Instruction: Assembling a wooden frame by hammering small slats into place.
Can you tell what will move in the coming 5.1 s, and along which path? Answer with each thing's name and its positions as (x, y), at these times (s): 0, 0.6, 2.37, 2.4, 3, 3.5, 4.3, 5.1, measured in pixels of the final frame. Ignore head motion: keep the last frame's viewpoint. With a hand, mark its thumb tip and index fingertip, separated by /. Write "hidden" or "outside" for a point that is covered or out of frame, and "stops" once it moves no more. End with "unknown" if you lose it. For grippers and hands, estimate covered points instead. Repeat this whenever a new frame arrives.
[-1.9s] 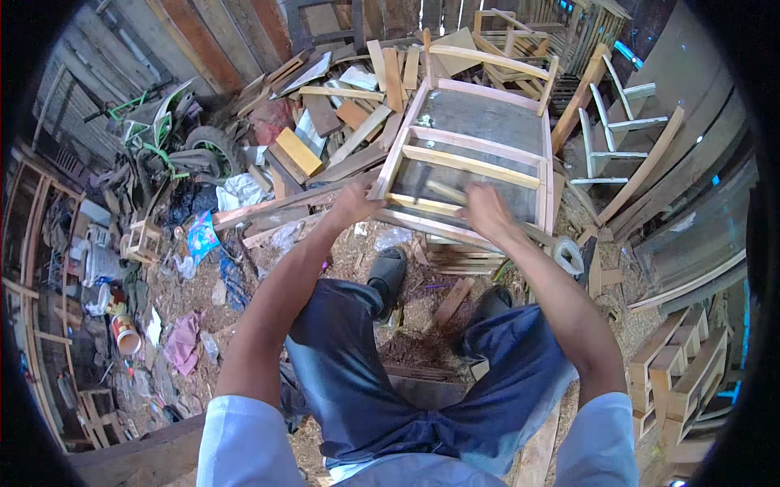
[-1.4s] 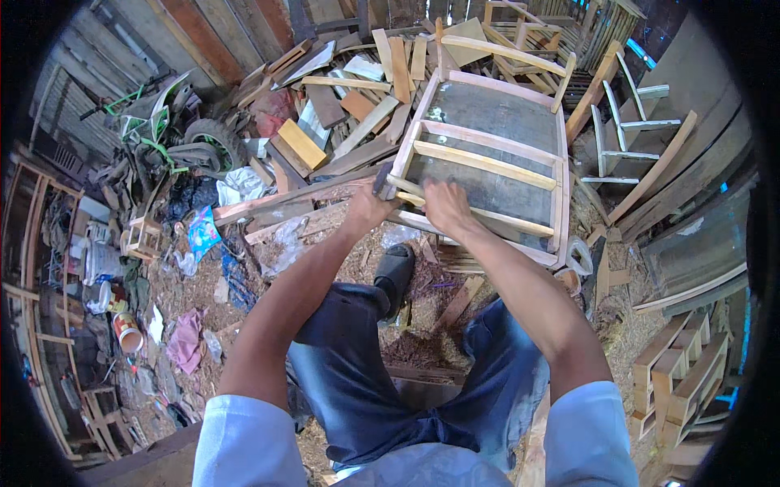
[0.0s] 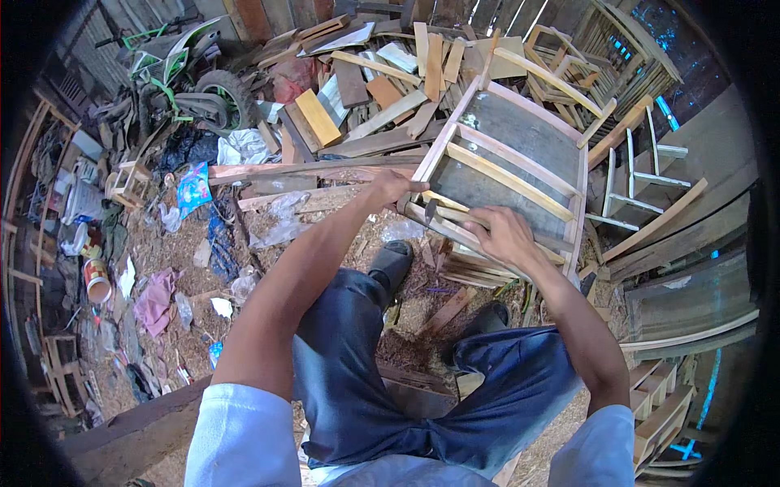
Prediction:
hammer with wooden handle: (461, 218) (442, 215) (564, 237) (564, 236) (491, 216) (457, 220) (469, 221) (471, 222)
left hand: (426, 187)/(412, 188) (424, 187)/(408, 190) (526, 253)/(536, 236) (525, 255)/(535, 237) (424, 198)/(429, 170) (422, 198)/(417, 177) stops
right hand: (468, 225)/(469, 217) (460, 227)/(466, 223) (568, 262)/(574, 253) (567, 259)/(573, 251) (506, 233)/(508, 214) (477, 235)/(483, 226) (488, 232)/(495, 226) (491, 231)/(499, 230)

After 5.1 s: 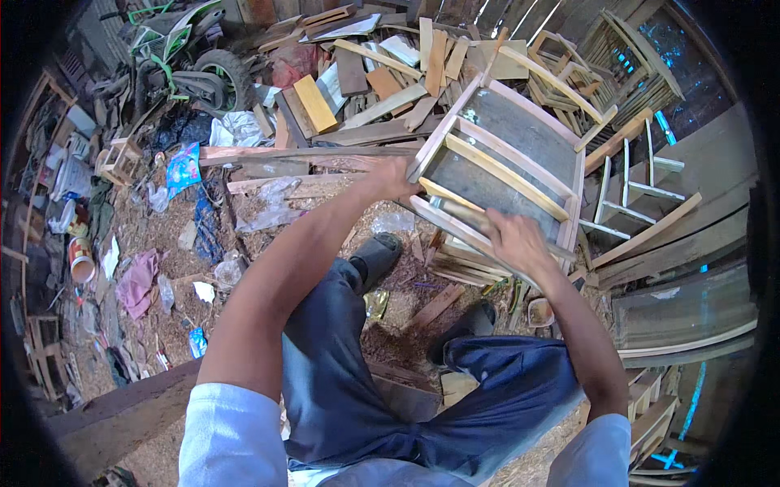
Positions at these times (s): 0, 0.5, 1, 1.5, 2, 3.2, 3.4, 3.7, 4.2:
hammer with wooden handle: (468, 215) (473, 215) (470, 214) (468, 218) (473, 214) (546, 225) (539, 234) (546, 230) (584, 232)
left hand: (419, 189)/(414, 171) (419, 188)/(414, 169) (421, 188)/(415, 168) (421, 186)/(415, 166) (421, 186)/(414, 161) (417, 190)/(429, 185) (416, 186)/(428, 183) (419, 190)/(435, 176) (417, 156)/(410, 154)
right hand: (488, 226)/(496, 226) (488, 226)/(495, 221) (492, 228)/(494, 218) (490, 227)/(496, 220) (487, 224)/(494, 219) (552, 262)/(556, 250) (546, 269)/(555, 256) (547, 258)/(556, 247) (562, 246)/(569, 242)

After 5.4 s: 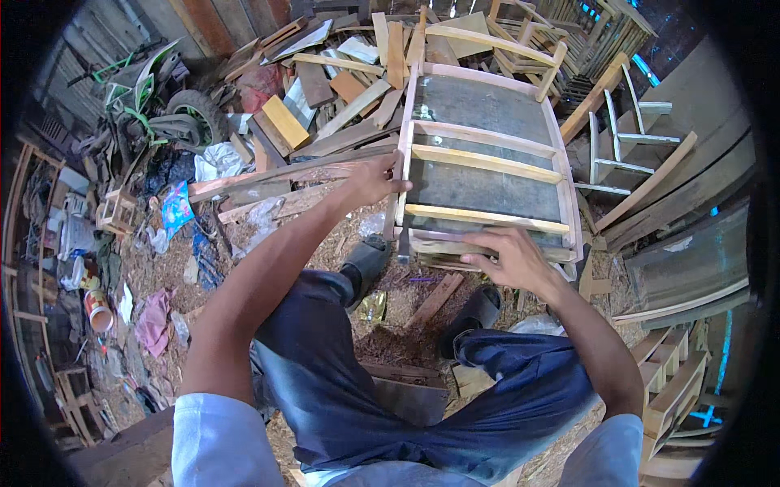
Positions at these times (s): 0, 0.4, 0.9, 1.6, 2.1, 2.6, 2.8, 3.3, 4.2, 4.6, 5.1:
hammer with wooden handle: (445, 247) (452, 231) (447, 225) (455, 226) (451, 221) (542, 227) (577, 238) (491, 195) (447, 237) (451, 235) (451, 220)
left hand: (409, 185)/(404, 158) (411, 186)/(399, 152) (415, 180)/(411, 181) (413, 180)/(407, 181) (407, 181)/(397, 179) (466, 219)/(472, 203) (468, 209)/(479, 193) (400, 185)/(388, 186) (413, 197)/(406, 205) (407, 190)/(402, 201) (414, 190)/(404, 198)
right hand: (470, 257)/(470, 239) (469, 244)/(470, 228) (469, 235)/(472, 225) (479, 231)/(482, 225) (482, 231)/(487, 230) (545, 257)/(549, 257) (572, 261)/(571, 264) (507, 225)/(515, 215) (477, 238)/(482, 226) (478, 242)/(483, 228) (478, 230)/(484, 218)

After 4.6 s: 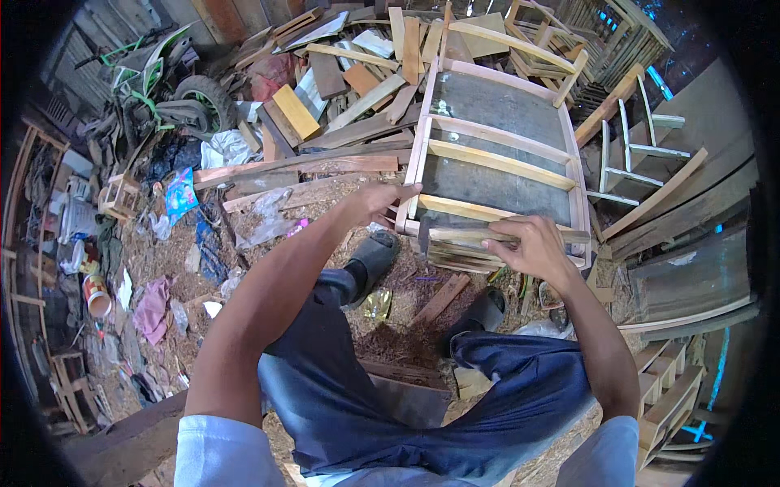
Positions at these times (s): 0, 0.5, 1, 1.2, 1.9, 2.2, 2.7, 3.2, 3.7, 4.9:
hammer with wooden handle: (463, 236) (464, 221) (527, 190) (573, 190) (546, 205) (551, 201) (591, 247) (603, 234) (578, 214) (616, 213)
left hand: (419, 188)/(412, 199) (426, 188)/(414, 196) (419, 188)/(412, 172) (429, 197)/(438, 182) (426, 205)/(426, 197) (426, 206)/(428, 194) (417, 186)/(407, 192) (418, 179)/(404, 176) (412, 159)/(401, 148) (401, 178)/(409, 134)
right hand: (491, 245)/(496, 231) (490, 233)/(496, 221) (539, 221)/(551, 207) (571, 236)/(574, 216) (571, 232)/(570, 222) (567, 235)/(572, 219) (594, 273)/(601, 265) (592, 245)/(598, 250) (566, 207)/(564, 210) (585, 236)/(595, 210)

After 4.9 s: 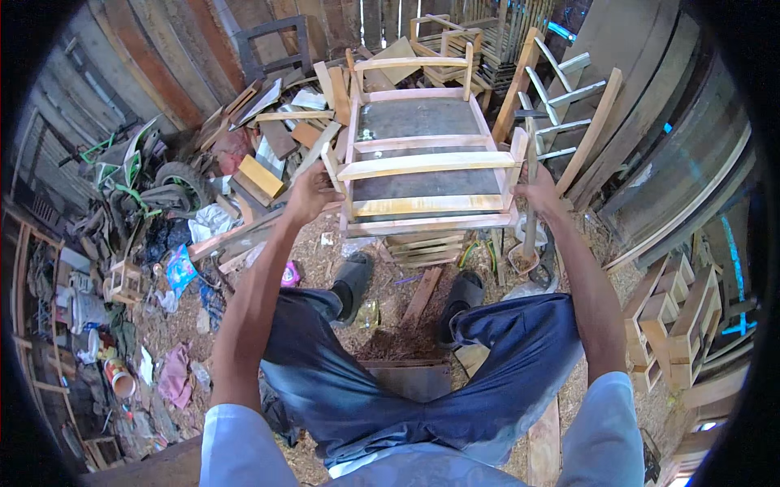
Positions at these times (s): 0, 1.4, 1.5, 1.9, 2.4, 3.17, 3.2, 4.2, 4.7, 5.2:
wooden frame with slats and grey panel: (422, 155) (435, 126) (432, 124) (430, 132) (428, 140) (428, 142) (427, 141) (421, 141) stops
hammer with wooden handle: (531, 158) (547, 120) (538, 105) (438, 166) (407, 181) (399, 177) (399, 176) (518, 172) (513, 195) (513, 202)
left hand: (342, 198)/(338, 163) (361, 180)/(354, 144) (368, 180)/(358, 145) (378, 193)/(366, 155) (380, 214)/(368, 178) (382, 211)/(369, 177) (381, 211)/(368, 177) (364, 211)/(360, 171) (359, 172)/(356, 168) (362, 168)/(356, 178)
right hand: (512, 189)/(513, 165) (529, 126)/(537, 128) (525, 128)/(532, 127) (453, 186)/(453, 175) (427, 199)/(428, 196) (422, 202)/(421, 196) (422, 202)/(420, 196) (521, 195)/(526, 194) (519, 215)/(522, 206) (516, 214)/(520, 212)

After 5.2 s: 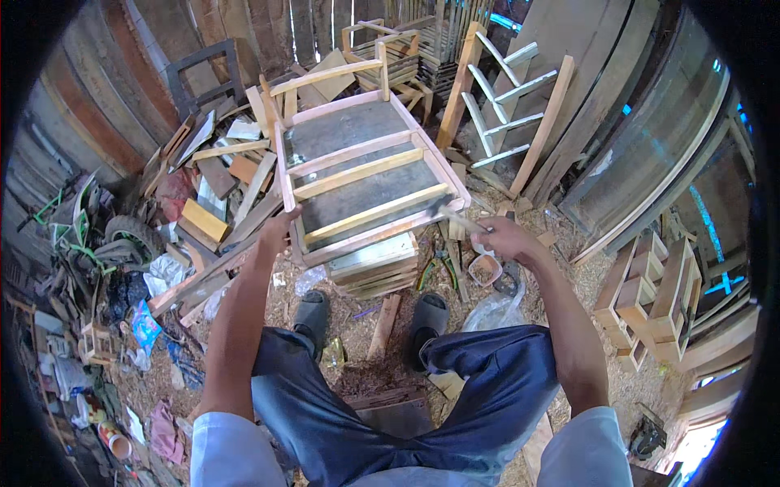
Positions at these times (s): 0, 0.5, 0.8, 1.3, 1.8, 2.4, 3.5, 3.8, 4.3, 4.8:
wooden frame with slats and grey panel: (360, 167) (350, 173) (367, 179) (355, 196) (334, 212) stops
hammer with wooden handle: (468, 224) (456, 188) (479, 189) (475, 182) (445, 176) (439, 181) (441, 176) (443, 174) (441, 172) (450, 154)
left hand: (303, 207)/(300, 216) (322, 222)/(317, 222) (347, 217)/(331, 240) (337, 213)/(327, 207) (429, 210)/(418, 179) (425, 210)/(393, 181) unknown
right hand: (473, 238)/(476, 233) (426, 192)/(438, 193) (455, 190)/(457, 189) (453, 187)/(465, 191) (432, 190)/(449, 196) (441, 191)/(452, 187) (443, 188)/(446, 195) (445, 189)/(449, 191) (451, 191)/(451, 193) (445, 182)/(452, 176)

